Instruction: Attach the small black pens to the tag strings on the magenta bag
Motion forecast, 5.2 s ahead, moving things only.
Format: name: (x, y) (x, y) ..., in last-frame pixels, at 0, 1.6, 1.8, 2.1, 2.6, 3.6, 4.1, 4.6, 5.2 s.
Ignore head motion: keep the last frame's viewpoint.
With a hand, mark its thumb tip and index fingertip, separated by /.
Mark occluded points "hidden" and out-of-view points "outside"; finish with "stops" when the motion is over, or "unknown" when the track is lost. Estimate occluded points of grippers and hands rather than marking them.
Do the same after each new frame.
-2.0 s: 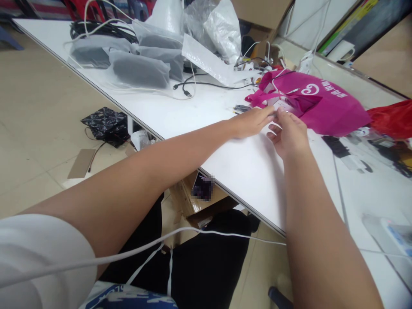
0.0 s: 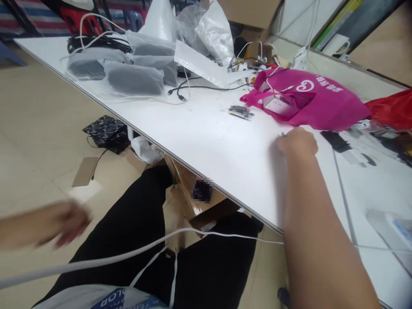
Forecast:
black pen with clear barrel: hidden (241, 114) (241, 114) (252, 119) (253, 120) (263, 116) (273, 120) (270, 122) (269, 124)

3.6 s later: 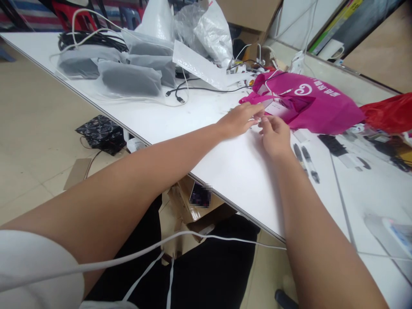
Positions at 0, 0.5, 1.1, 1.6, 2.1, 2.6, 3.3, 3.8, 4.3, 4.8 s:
black pen with clear barrel: (262, 119) (272, 123) (268, 125) (268, 127) (267, 125) (273, 124) (270, 121) (269, 121) (274, 119) (277, 118)
left hand: (253, 123)/(264, 121) (217, 104)/(225, 100) (223, 112)/(233, 112) (228, 113)/(234, 114) (232, 113)/(236, 116) (237, 105)/(242, 109) (263, 118)/(271, 118) (263, 119)/(271, 123) (267, 117)/(275, 117) (272, 113)/(279, 114)
right hand: (259, 117)/(258, 120) (269, 122)/(273, 122) (265, 128)/(270, 122) (261, 128)/(269, 122) (262, 127)/(266, 121) (267, 124)/(272, 120) (265, 99)/(267, 121) (263, 103)/(267, 121) (270, 103)/(268, 118) (268, 97)/(273, 120)

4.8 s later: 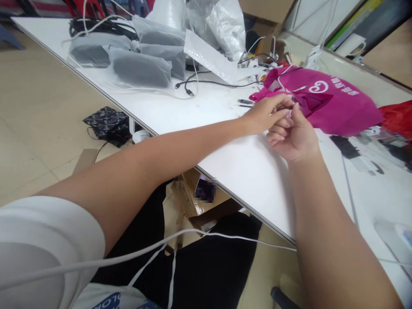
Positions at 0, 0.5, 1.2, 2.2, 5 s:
black pen with clear barrel: (289, 115) (287, 109) (275, 113) (277, 120) (279, 125)
left hand: (284, 110)/(291, 112) (280, 109)/(293, 109) (284, 98)/(280, 101) (291, 97)/(284, 107) unknown
right hand: (282, 92)/(285, 117) (287, 87)/(284, 117) (262, 104)/(272, 120) (271, 98)/(274, 105) (282, 104)/(279, 112)

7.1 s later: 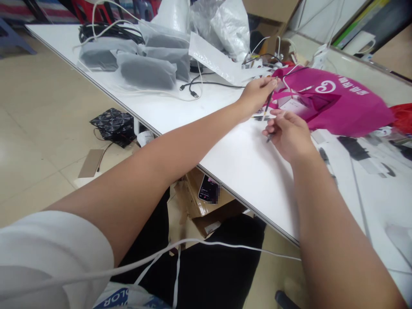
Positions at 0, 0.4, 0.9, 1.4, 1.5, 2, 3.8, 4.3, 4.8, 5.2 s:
black pen with clear barrel: (272, 130) (269, 135) (273, 132) (285, 121) (289, 121) (302, 118) (297, 104) (297, 106) (288, 103) (293, 98)
thin black pen refill: (267, 105) (272, 103) (279, 101) hidden hidden hidden hidden hidden hidden hidden
left hand: (286, 84)/(293, 92) (277, 78)/(294, 85) (282, 80)/(287, 84) (299, 88)/(294, 98) (290, 84)/(286, 93) (258, 114)/(266, 116) (304, 99)/(305, 108) (306, 103)/(301, 111) (298, 95)/(295, 108) (288, 103)/(287, 113)
right hand: (267, 105)/(273, 114) (262, 105)/(265, 120) (260, 106)/(270, 119) (282, 92)/(284, 114) (288, 92)/(288, 113) (302, 95)/(297, 116) unknown

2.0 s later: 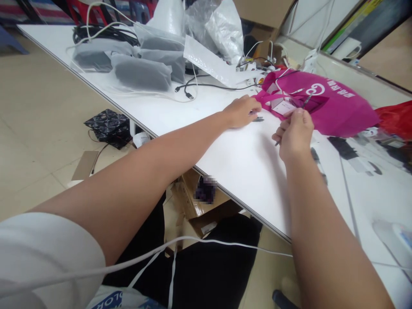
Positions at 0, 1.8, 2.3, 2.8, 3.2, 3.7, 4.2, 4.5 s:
black pen with clear barrel: (293, 119) (288, 106) (288, 108) (280, 105) (284, 100) (313, 114) (311, 112) (303, 111)
left hand: (252, 116)/(260, 118) (295, 101)/(296, 110) (297, 105)/(292, 112) (289, 97)/(286, 109) (280, 105)/(279, 114) (280, 120)/(277, 128) (278, 122)/(276, 130) (283, 120)/(278, 127)

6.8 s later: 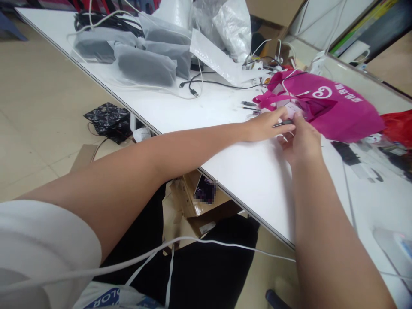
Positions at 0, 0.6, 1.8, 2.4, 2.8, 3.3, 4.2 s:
black pen with clear barrel: (286, 123) (288, 121) (293, 115) (296, 117) (299, 116) (299, 116) (295, 114)
left hand: (290, 125)/(287, 128) (288, 119)/(282, 128) (300, 119)/(283, 127) (286, 123)/(280, 133) (288, 120)/(285, 133) (291, 119)/(284, 132) (279, 134)/(274, 136)
right hand: (293, 106)/(293, 122) (285, 112)/(288, 120) (288, 108)/(290, 120) (292, 112)/(291, 120) stops

